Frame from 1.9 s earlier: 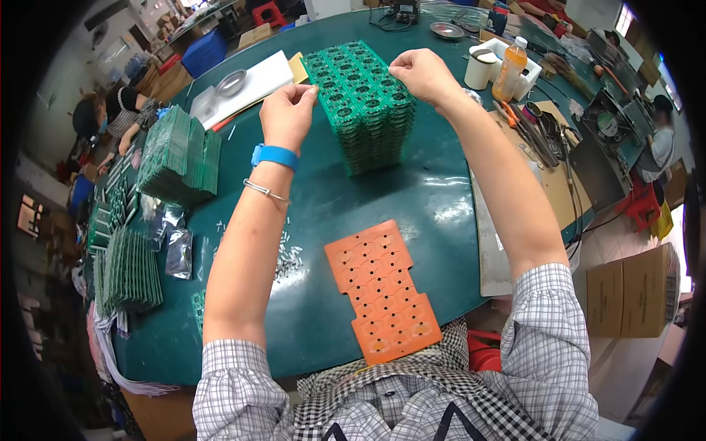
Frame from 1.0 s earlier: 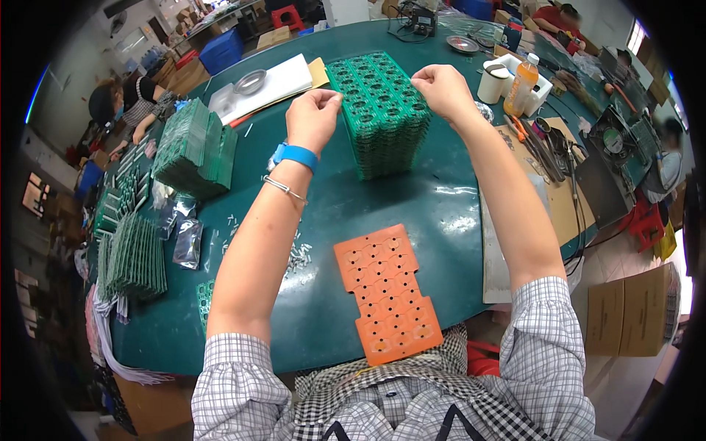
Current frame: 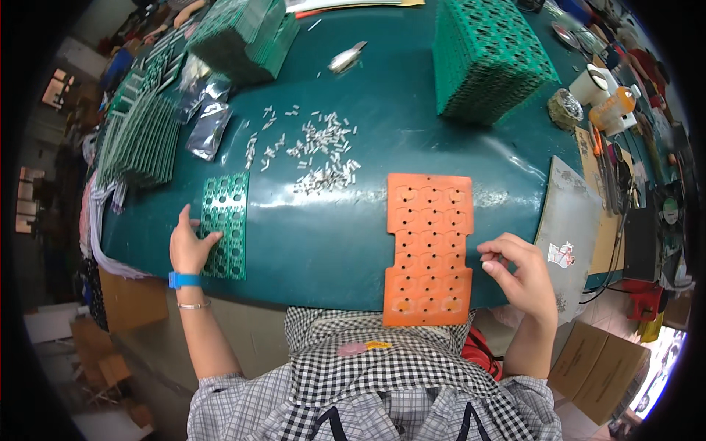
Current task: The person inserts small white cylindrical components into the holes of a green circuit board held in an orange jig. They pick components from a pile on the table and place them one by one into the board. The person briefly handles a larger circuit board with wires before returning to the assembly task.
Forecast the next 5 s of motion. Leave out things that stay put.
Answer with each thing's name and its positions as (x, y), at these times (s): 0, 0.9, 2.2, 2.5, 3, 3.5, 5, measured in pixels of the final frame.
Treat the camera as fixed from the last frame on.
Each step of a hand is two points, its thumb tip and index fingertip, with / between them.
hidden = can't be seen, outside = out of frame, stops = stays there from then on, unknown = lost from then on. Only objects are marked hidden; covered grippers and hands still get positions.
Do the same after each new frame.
green circuit board panel: (224, 226) (429, 258) (428, 248) stops
handful of small white cylindrical components: hidden (310, 176) (382, 216) (380, 219) (386, 234) (370, 200) (374, 209)
left hand: (219, 238)/(190, 208) (320, 185)/(316, 167) (402, 214)/(410, 216) (405, 218)/(413, 223) (409, 234)/(413, 235) (380, 195)/(392, 191) (389, 207)/(397, 207)
right hand: (488, 264)/(486, 250) (452, 236)/(472, 186) (420, 218)/(418, 200) (421, 221)/(417, 205) (420, 225)/(422, 217) (421, 184)/(423, 179) (408, 206)/(410, 202)

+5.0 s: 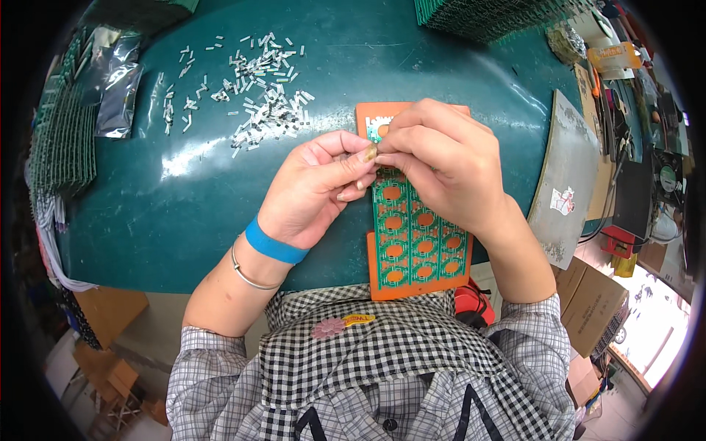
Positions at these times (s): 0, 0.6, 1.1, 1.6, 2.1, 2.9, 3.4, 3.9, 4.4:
handful of small white cylindrical components: (344, 160) (321, 155) (324, 159) (327, 149) (336, 163) (318, 150) (322, 153) (343, 174) (324, 139)
left hand: (366, 154)/(377, 153) (323, 118)/(346, 107) (334, 120)/(353, 114) (353, 136)/(362, 137) (370, 158)/(379, 154) (320, 116)/(342, 102) (324, 115)/(346, 111) (357, 141)/(379, 150) (329, 124)/(343, 102)
right hand: (394, 152)/(399, 148) (406, 149)/(415, 147) (402, 146)/(409, 140) (404, 146)/(408, 134) (393, 159)/(395, 140) (417, 178)/(420, 176) (408, 186)/(407, 178) (388, 155)/(389, 144) (421, 190)/(423, 185)

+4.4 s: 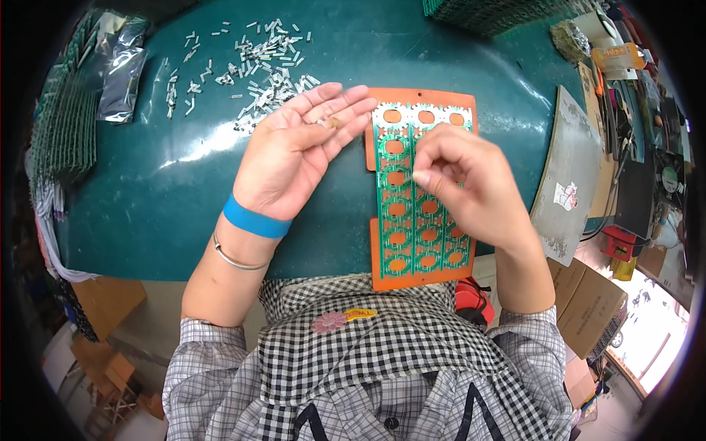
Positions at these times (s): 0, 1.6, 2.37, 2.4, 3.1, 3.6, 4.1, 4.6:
handful of small white cylindrical components: (328, 122) (335, 150) (336, 149) (336, 149) (343, 146) (332, 126) (321, 130) (320, 136)
left hand: (333, 106)/(347, 86) (376, 151)/(380, 148) (355, 118)/(373, 116) (355, 117)/(372, 115) (368, 134)/(373, 132) (344, 113)/(360, 90) (329, 100)/(349, 81) (329, 100)/(354, 85)
right hand: (425, 177)/(427, 171) (401, 158)/(409, 144) (417, 228)/(420, 223) (417, 228)/(421, 223) (415, 192)/(424, 177) (418, 208)/(428, 202) (408, 254)/(416, 248) (406, 255)/(419, 250)

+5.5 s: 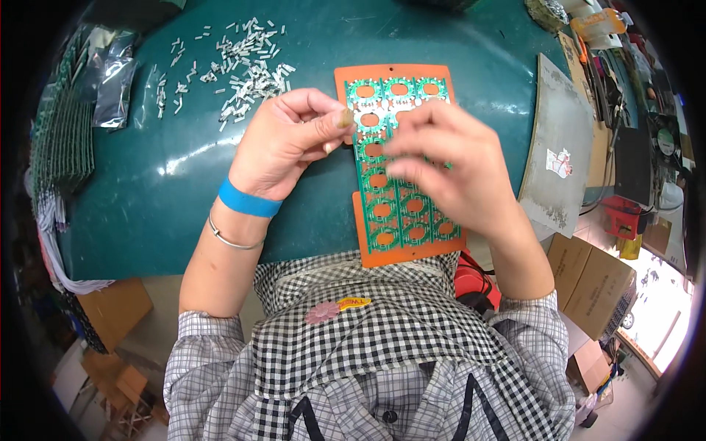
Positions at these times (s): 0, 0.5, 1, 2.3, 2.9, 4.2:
left hand: (345, 111)/(341, 116) (326, 99)/(339, 84) (310, 89)/(332, 79) (336, 109)/(347, 107) (310, 88)/(331, 74) (316, 94)/(334, 90)
right hand: (396, 169)/(398, 146) (407, 72)/(411, 67) (415, 74)/(422, 70) (366, 113)/(367, 98) (423, 105)/(427, 99) (374, 114)/(379, 101)

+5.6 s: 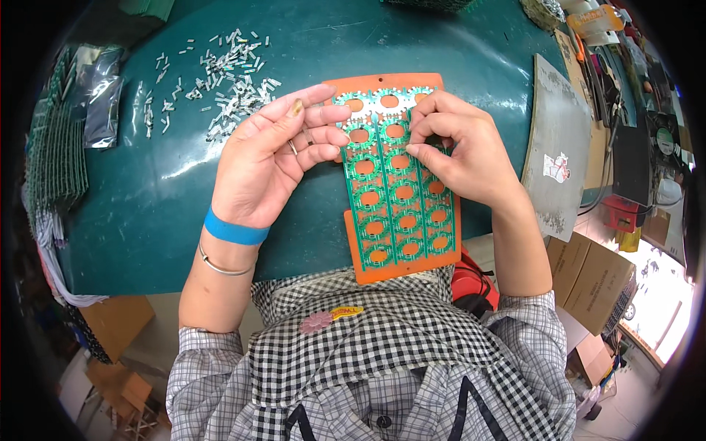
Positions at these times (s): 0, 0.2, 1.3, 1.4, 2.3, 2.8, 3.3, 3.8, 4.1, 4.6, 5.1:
handful of small white cylindrical components: (296, 144) (292, 149) (305, 146) (310, 146) (314, 147) (314, 148) (315, 155) (316, 154) (318, 154) (320, 160) (324, 163)
left hand: (297, 102)/(325, 90) (296, 104)/(320, 101) (337, 136)/(350, 134) (346, 145)/(354, 142) (343, 140)/(354, 139) (343, 142)/(351, 146) (352, 148)/(354, 152) (349, 148)/(353, 151) (351, 149)/(354, 151) (357, 155)/(364, 155) (364, 160)/(369, 160)
right hand: (416, 147)/(423, 141) (419, 147)/(426, 141) (409, 151)/(411, 141) (407, 153)/(408, 139) (421, 178)/(429, 171) (409, 181)/(419, 168) (413, 180)/(421, 170) (416, 176)/(425, 165) (412, 174)/(422, 165) (414, 180)/(417, 164) (402, 180)/(413, 164)

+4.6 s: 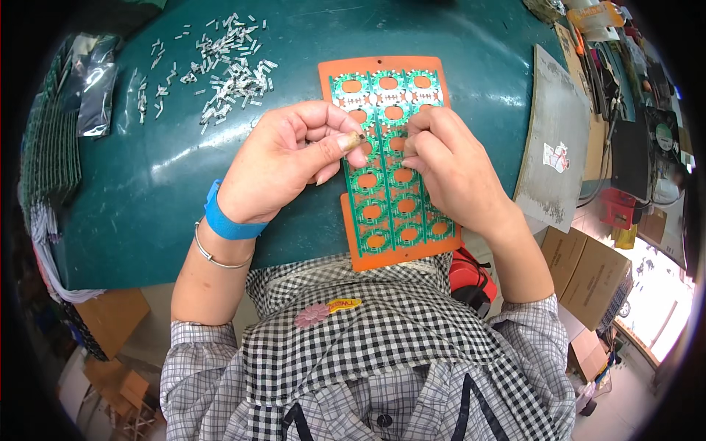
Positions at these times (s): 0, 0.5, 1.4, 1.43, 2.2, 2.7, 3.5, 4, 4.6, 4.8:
handful of small white cylindrical components: (316, 140) (320, 143) (280, 118) (280, 119) (302, 117) (280, 125) (279, 131) (284, 136) (305, 124) (307, 124)
left hand: (354, 134)/(362, 135) (362, 140)/(367, 141) (283, 86)/(302, 59) (283, 85)/(302, 58) (312, 105)/(329, 76) (300, 99)/(305, 69) (291, 84)/(307, 59) (304, 96)/(317, 63) (291, 71)/(341, 68) (284, 69)/(343, 67)
right hand: (413, 164)/(416, 146) (401, 161)/(413, 144) (425, 192)/(435, 188) (425, 192)/(434, 187) (419, 202)/(417, 189) (420, 190)/(430, 183) (416, 185)/(423, 177) (418, 189)/(418, 180) (415, 199)/(416, 185) (385, 146)/(388, 134)

